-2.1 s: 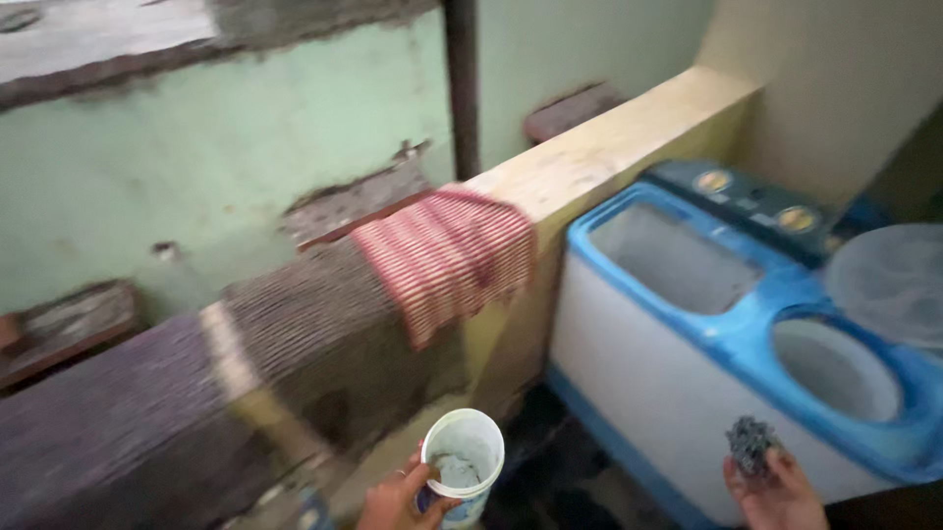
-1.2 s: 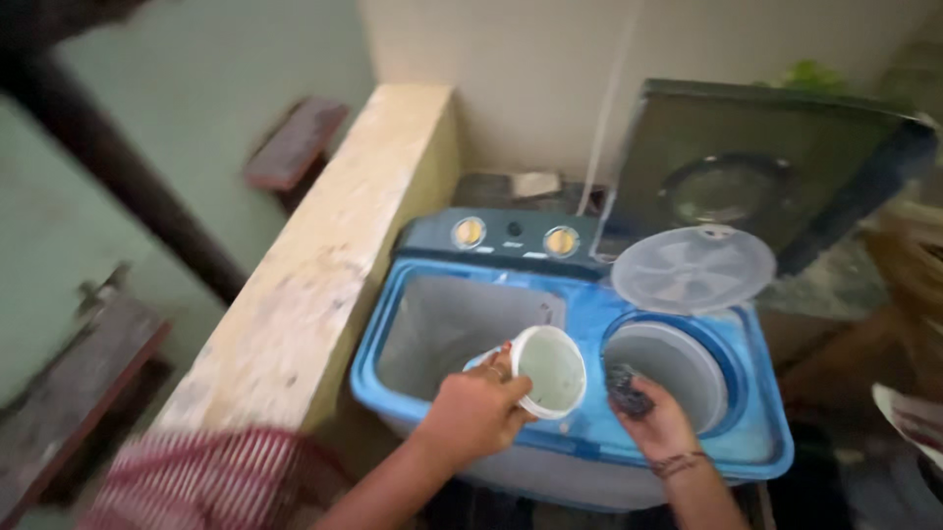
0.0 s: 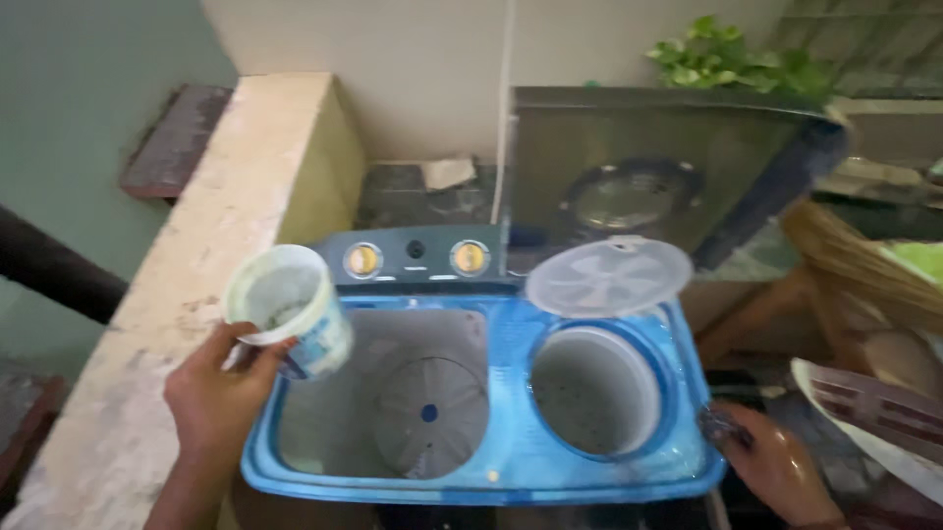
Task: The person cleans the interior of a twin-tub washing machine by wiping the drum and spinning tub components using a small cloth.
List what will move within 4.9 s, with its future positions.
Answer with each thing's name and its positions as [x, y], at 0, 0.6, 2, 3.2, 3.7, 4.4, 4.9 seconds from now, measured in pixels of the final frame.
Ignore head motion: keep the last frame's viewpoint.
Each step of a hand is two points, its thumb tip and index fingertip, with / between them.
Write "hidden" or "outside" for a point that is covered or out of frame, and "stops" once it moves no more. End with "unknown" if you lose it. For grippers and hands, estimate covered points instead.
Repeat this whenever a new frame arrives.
small white and blue plastic bucket: [290, 312] [146, 303] [215, 315] stops
steel wool scrubber: [721, 428] [684, 421] [679, 322] hidden [675, 313] [663, 388] [653, 446]
left hand: [292, 344]/[261, 333] [160, 323]/[131, 329] [564, 376]/[561, 331] [552, 345]/[542, 324] [551, 351]/[543, 331] [551, 352]/[547, 336] [606, 453]/[604, 406]
right hand: [717, 433]/[716, 401] [681, 434]/[683, 405] [679, 339]/[674, 327] [659, 333]/[649, 325] [674, 329]/[655, 314] [690, 421]/[674, 402] [672, 476]/[650, 446]

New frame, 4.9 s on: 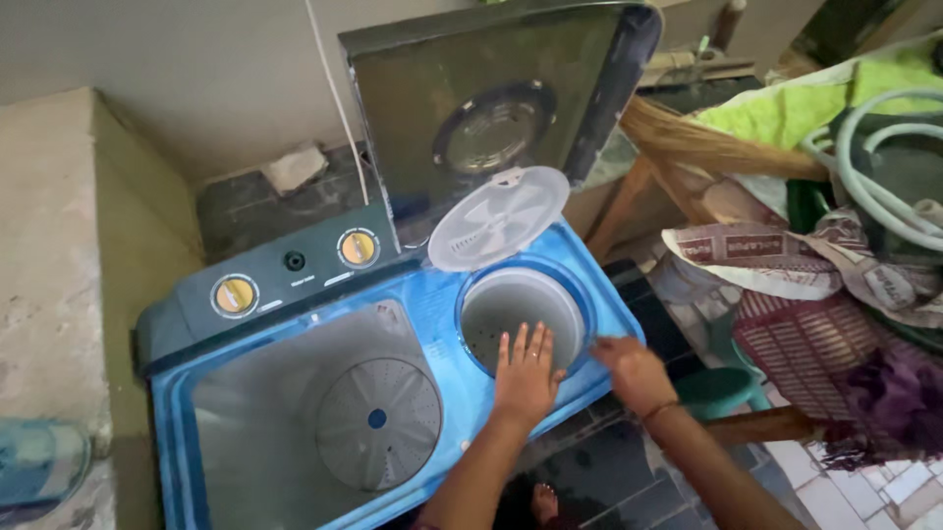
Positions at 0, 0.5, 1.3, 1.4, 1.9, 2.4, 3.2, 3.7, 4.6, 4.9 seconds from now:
steel wool scrubber: [592, 347] [583, 377] hidden hidden hidden [616, 258] [561, 228] [631, 329] [597, 271] [565, 230]
left hand: [558, 373]/[542, 332] [544, 357]/[526, 322] [517, 334]/[507, 313] [516, 335]/[506, 315] [519, 334]/[503, 308] [597, 361]/[582, 321] [591, 358]/[592, 322] [582, 329]/[541, 294] [505, 325]/[471, 284] [504, 322]/[469, 284]
right hand: [616, 364]/[591, 348] [613, 392]/[585, 384] [613, 384]/[589, 377] [612, 380]/[585, 376] [607, 375]/[583, 371] [623, 272]/[610, 254] [575, 232]/[558, 227] [651, 340]/[625, 325] [597, 280]/[589, 262] [563, 242]/[570, 224]

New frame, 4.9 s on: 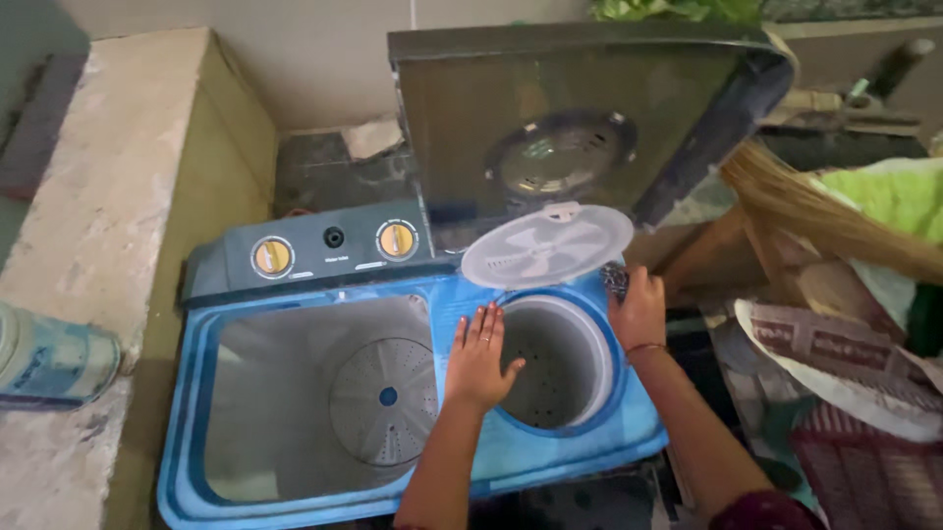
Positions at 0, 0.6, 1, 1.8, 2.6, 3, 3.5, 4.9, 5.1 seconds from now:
steel wool scrubber: [616, 280] [607, 281] [608, 284] hidden hidden hidden [471, 287] [446, 305] [458, 302]
round translucent spin tub cover: [547, 246] [553, 255] [565, 326] [548, 359] stops
left hand: [520, 360]/[495, 309] [521, 360]/[496, 308] [472, 350]/[462, 309] [507, 346]/[497, 315] [495, 345]/[438, 309] [501, 342]/[438, 312] [496, 344]/[438, 309] [489, 340]/[418, 310] [499, 351]/[421, 315]
right hand: [610, 292]/[624, 275] [604, 276]/[623, 263] [630, 264]/[620, 272] [581, 279]/[573, 269] [458, 311]/[446, 299] [585, 289]/[585, 285] [485, 303]/[476, 289] [465, 318]/[446, 306] [489, 316]/[468, 303]

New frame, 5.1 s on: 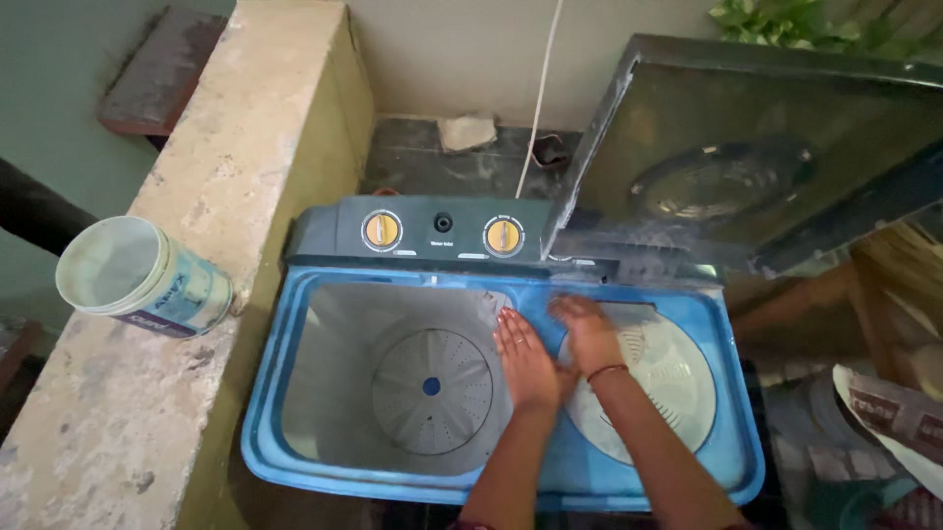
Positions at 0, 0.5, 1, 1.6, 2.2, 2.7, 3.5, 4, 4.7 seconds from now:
steel wool scrubber: [541, 305] [571, 305] [518, 307] [509, 295] hidden hidden [503, 290] [513, 292] [533, 308]
left hand: [580, 363]/[508, 311] [569, 373]/[481, 331] [563, 367]/[480, 326] [560, 364]/[486, 316] [563, 360]/[484, 318] [562, 364]/[487, 317] [543, 352]/[495, 314] [562, 361]/[495, 315] [549, 350]/[489, 310]
right hand: [571, 325]/[552, 308] [580, 320]/[568, 303] [536, 326]/[518, 311] [526, 310]/[508, 295] [565, 305]/[552, 292] [559, 303]/[558, 297] [509, 306]/[503, 294] [522, 307]/[508, 293] [531, 329]/[525, 313]

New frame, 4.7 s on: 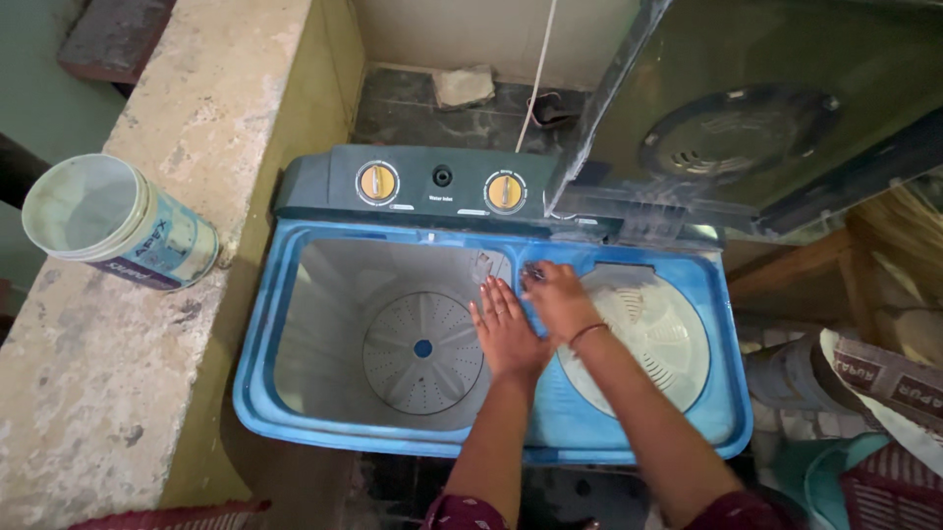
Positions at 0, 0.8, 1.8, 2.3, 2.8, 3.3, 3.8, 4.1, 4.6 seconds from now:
steel wool scrubber: [533, 274] [566, 277] hidden hidden [543, 276] [516, 254] [539, 299] [553, 287] [575, 374]
left hand: [549, 316]/[491, 274] [568, 326]/[495, 282] [565, 327]/[492, 284] [562, 329]/[492, 285] [564, 324]/[492, 283] [562, 325]/[497, 276] [558, 330]/[495, 276] [553, 315]/[498, 276] [542, 312]/[496, 279]
right hand: [530, 295]/[525, 279] [584, 286]/[561, 274] [557, 288]/[532, 269] [552, 289]/[530, 272] [567, 297]/[542, 277] [529, 273]/[515, 257] [554, 317]/[535, 306] [575, 297]/[551, 287] [592, 394]/[570, 382]

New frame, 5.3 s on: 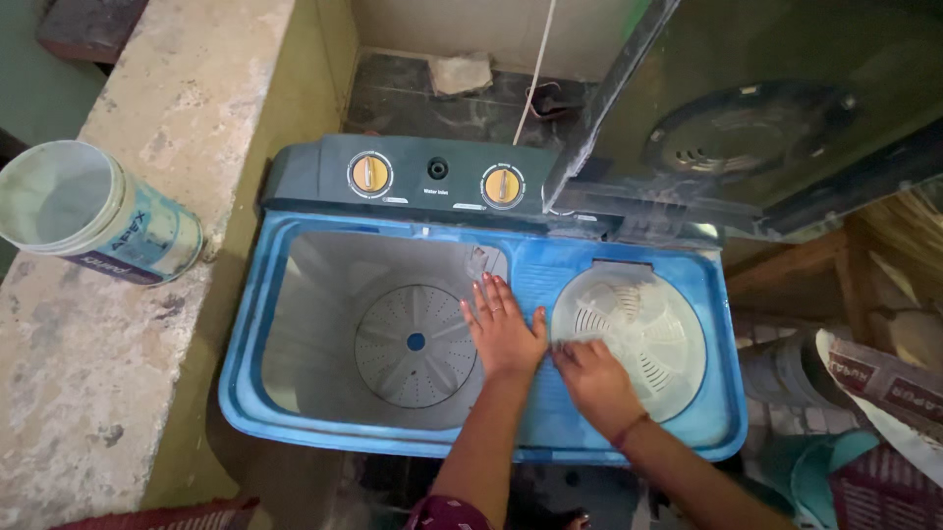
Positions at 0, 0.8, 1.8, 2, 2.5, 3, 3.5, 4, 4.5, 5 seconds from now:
small white and blue plastic bucket: [99, 215] [99, 215] [99, 215] [99, 215] [100, 222] [115, 214] [335, 274] [570, 374] [293, 264] [118, 230]
steel wool scrubber: [561, 349] [554, 307] [690, 395] [702, 391] [671, 386] [654, 404] [658, 368] [618, 338] [669, 356] [636, 368]
left hand: [539, 308]/[491, 276] [537, 309]/[491, 277] [574, 341]/[585, 317] [512, 292]/[520, 247] [130, 220]/[62, 169] [171, 228]/[142, 217] [328, 313]/[340, 294] [541, 400]/[557, 401] [311, 300]/[305, 274] [147, 266]/[119, 242]
right hand: [566, 368]/[554, 351] [555, 321]/[550, 307] [683, 405]/[675, 384] [695, 400]/[694, 377] [651, 377]/[647, 358] [647, 390]/[646, 373] [679, 369]/[670, 350] [625, 328]/[610, 317] [665, 355]/[656, 341] [635, 374]/[631, 354]

